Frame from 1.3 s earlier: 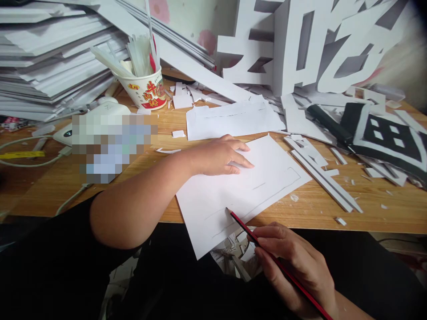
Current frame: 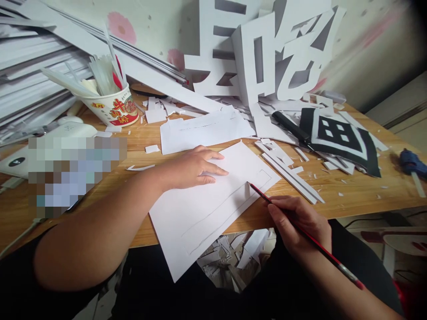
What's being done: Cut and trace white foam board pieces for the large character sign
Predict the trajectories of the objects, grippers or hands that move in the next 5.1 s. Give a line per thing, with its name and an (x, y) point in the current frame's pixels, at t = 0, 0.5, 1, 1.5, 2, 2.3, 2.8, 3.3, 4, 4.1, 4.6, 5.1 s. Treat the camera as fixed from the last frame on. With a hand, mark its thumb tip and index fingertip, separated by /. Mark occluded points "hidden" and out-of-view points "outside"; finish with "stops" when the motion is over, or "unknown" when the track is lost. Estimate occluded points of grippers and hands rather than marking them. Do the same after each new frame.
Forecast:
red and black pencil: (304, 233) (309, 218) (309, 243) (249, 266) (254, 263) (260, 258) (264, 279) (243, 242) (254, 248) (254, 239) (344, 184) (343, 191)
black utility knife: (292, 129) (292, 129) (292, 129) (292, 129) (292, 129) (292, 129) (292, 129) (292, 129) (292, 129) (292, 129) (292, 129) (287, 120)
white foam board sheet: (210, 203) (209, 204) (214, 201) (217, 199) (218, 199) (217, 199) (217, 198) (207, 200) (213, 183) stops
left hand: (215, 179)/(226, 176) (214, 179)/(226, 176) (215, 180)/(227, 176) (214, 181)/(227, 176) (214, 181)/(227, 176) (214, 181)/(227, 176) (214, 182)/(225, 175) (202, 162)/(205, 165) (197, 153)/(204, 153) (199, 155)/(204, 155) (202, 160)/(208, 155) (205, 180)/(213, 158)
right hand: (270, 207)/(270, 207) (277, 194)/(277, 195) (271, 211)/(269, 203) (204, 247)/(210, 263) (207, 248)/(215, 266) (212, 251)/(223, 267) (234, 255)/(221, 238) (221, 239)/(223, 219) (226, 227)/(220, 216) (232, 219)/(226, 211) (348, 175)/(329, 168) (287, 129)/(291, 125)

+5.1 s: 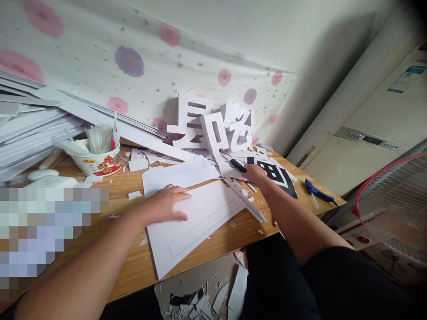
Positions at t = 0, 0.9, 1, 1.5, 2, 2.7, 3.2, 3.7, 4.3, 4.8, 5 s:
black utility knife: (240, 166) (254, 196) (251, 198) (254, 192) (272, 214) (160, 225) (157, 228) (161, 229) (175, 230) (185, 226) (184, 228)
white foam board sheet: (193, 219) (195, 219) (193, 221) (196, 219) (196, 227) (191, 236) (189, 239) (189, 239) (194, 236) (197, 236) (198, 237)
left hand: (186, 218)/(191, 198) (152, 280)/(169, 262) (157, 280)/(167, 260) (159, 277)/(169, 257) (130, 289)/(138, 272) (139, 292)/(140, 278) (129, 289)/(139, 280) (141, 284)/(146, 269) (146, 279)/(146, 267) (142, 278)/(145, 269) (143, 278)/(140, 269)
right hand: (241, 172)/(244, 169) (249, 192)/(246, 190) (246, 195)/(243, 191) (248, 187)/(249, 186) (263, 213)/(257, 208) (143, 253)/(140, 238) (141, 253)/(136, 242) (145, 254)/(136, 249) (159, 253)/(151, 249) (169, 250)/(160, 244) (169, 251)/(159, 246)

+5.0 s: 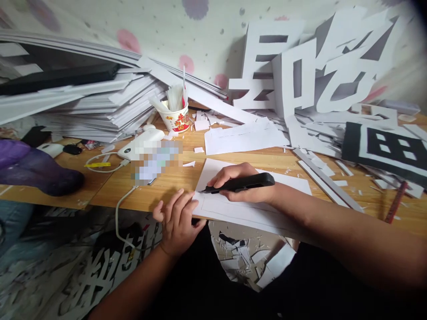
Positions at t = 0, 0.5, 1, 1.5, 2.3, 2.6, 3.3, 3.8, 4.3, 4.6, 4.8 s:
black utility knife: (240, 183) (241, 184) (253, 188) (290, 195) (414, 218) outside outside (287, 199) (285, 171) outside outside
white foam board sheet: (250, 197) (252, 200) (252, 199) (250, 197) (247, 195) (245, 195) (255, 195) (247, 182) (240, 163) stops
traced white foam strip: hidden hidden hidden hidden hidden hidden hidden (257, 218) (247, 226) (237, 208) (237, 205)
left hand: (203, 210)/(200, 202) (191, 208)/(202, 202) (199, 203)/(202, 203) (197, 202)/(202, 204) (203, 210)/(201, 197) (203, 208)/(200, 194) (217, 214)/(220, 199) (238, 218)/(243, 205) (227, 226)/(233, 214) (228, 211)/(234, 194) (231, 210)/(234, 193)
right hand: (223, 198)/(216, 191) (225, 199)/(216, 191) (233, 202)/(225, 194) (270, 210)/(260, 200) (366, 224)/(364, 219) (386, 231)/(393, 229) (391, 214)/(384, 209) (289, 204)/(279, 193) (289, 175)/(283, 165) (371, 171)/(370, 162) (417, 167)/(382, 169)

